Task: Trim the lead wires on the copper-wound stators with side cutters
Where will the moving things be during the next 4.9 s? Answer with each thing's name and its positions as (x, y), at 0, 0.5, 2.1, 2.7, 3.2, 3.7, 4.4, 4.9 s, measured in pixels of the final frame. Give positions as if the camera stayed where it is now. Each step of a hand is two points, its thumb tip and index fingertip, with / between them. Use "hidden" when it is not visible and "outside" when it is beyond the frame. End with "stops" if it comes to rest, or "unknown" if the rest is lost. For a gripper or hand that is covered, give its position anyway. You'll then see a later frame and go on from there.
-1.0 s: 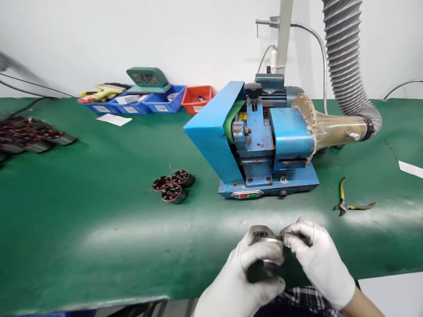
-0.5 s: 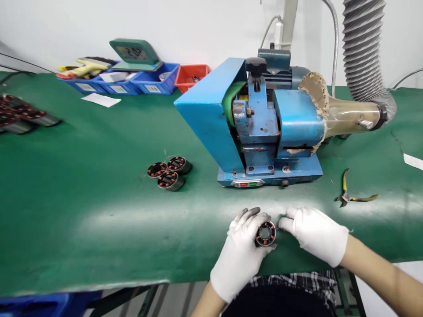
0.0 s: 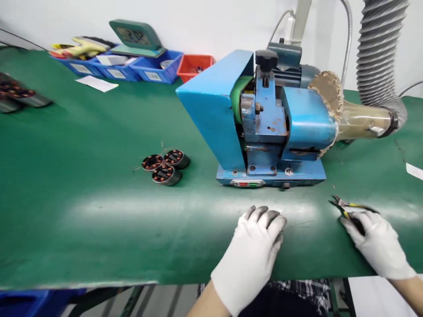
copper-wound stator: hidden hidden (271, 236) (280, 246) (297, 259) (313, 276) (299, 265) (292, 257)
yellow-handled side cutters: (348, 210) (351, 220) (343, 218) (363, 222) stops
left hand: (277, 240)/(286, 229) (277, 234)/(280, 237) (270, 250)/(254, 206) (300, 262)/(290, 240) (302, 241)/(292, 231) (305, 268)/(312, 237) (301, 262)/(292, 234) (297, 255)/(268, 225)
right hand: (345, 218)/(353, 210) (341, 227)/(339, 215) (339, 223)/(340, 204) (294, 263)/(282, 260) (317, 252)/(316, 228) (312, 241)/(312, 235) (318, 224)/(335, 237) (305, 234)/(314, 233)

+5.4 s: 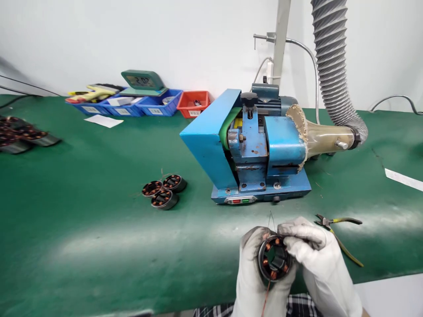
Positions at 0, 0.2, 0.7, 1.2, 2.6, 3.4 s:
copper-wound stator: (275, 258) (280, 271) (285, 277) hidden hidden (273, 296)
yellow-handled side cutters: (332, 225) (332, 225) (332, 225) (332, 225) (326, 241) (315, 261)
left hand: (280, 252)/(260, 232) (287, 270)/(270, 241) (290, 279)/(271, 252) unknown
right hand: (278, 249)/(277, 242) (310, 213)/(310, 201) (277, 246)/(274, 248) (320, 221)/(322, 206) (305, 251)/(311, 262) (303, 273)/(293, 279)

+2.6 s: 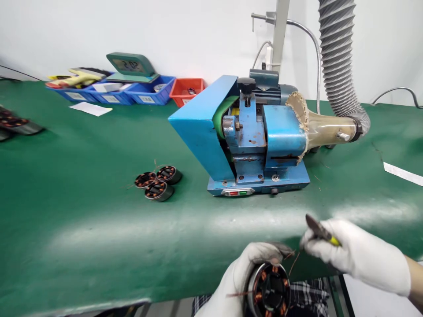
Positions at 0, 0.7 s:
yellow-handled side cutters: (324, 233) (313, 253)
right hand: (302, 243)/(307, 252) (300, 264)/(290, 270)

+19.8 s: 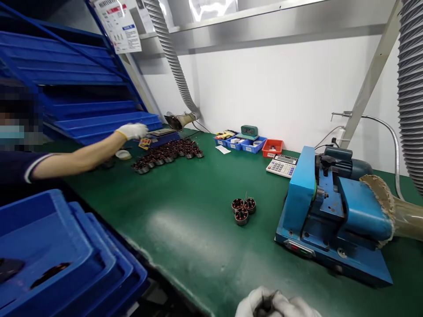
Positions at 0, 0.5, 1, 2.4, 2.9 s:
copper-wound stator: (241, 216) (240, 218) (291, 305) outside outside

